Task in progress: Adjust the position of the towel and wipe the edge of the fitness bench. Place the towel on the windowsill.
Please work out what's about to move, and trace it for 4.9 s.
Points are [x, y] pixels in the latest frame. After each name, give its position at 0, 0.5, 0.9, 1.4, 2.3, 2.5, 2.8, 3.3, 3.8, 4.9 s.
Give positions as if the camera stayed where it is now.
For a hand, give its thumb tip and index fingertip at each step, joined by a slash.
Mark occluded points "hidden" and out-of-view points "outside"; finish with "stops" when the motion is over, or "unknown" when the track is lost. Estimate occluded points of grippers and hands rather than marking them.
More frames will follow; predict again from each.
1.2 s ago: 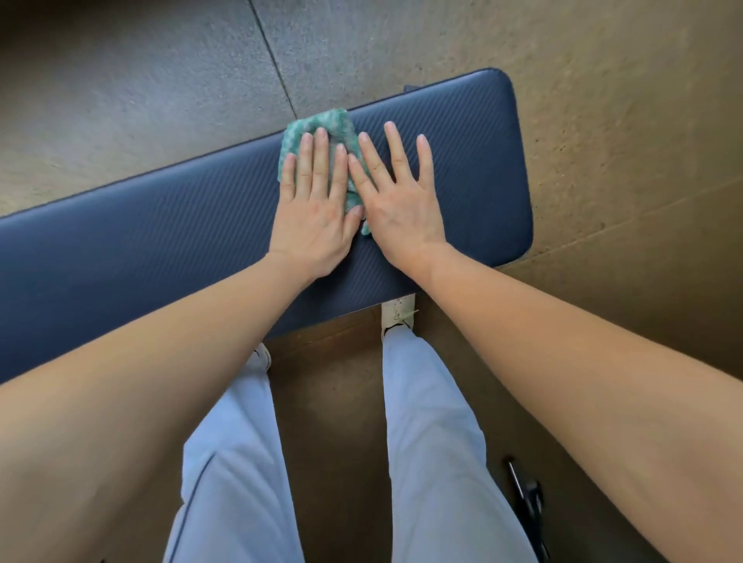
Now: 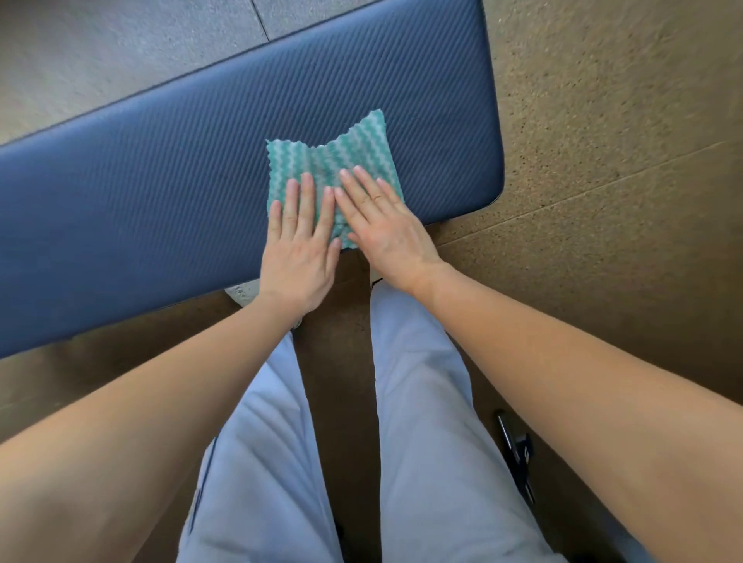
green striped towel: [332, 179] [461, 162] [338, 203] [73, 284] outside outside outside outside hidden hidden
left hand: [336, 234]/[322, 185] [452, 215]/[468, 169] [297, 259]/[302, 215] [89, 343]/[51, 310] outside outside outside outside unknown
right hand: [357, 222]/[345, 180] [485, 205]/[488, 184] [337, 257]/[328, 214] [127, 319]/[58, 300] outside outside outside outside unknown

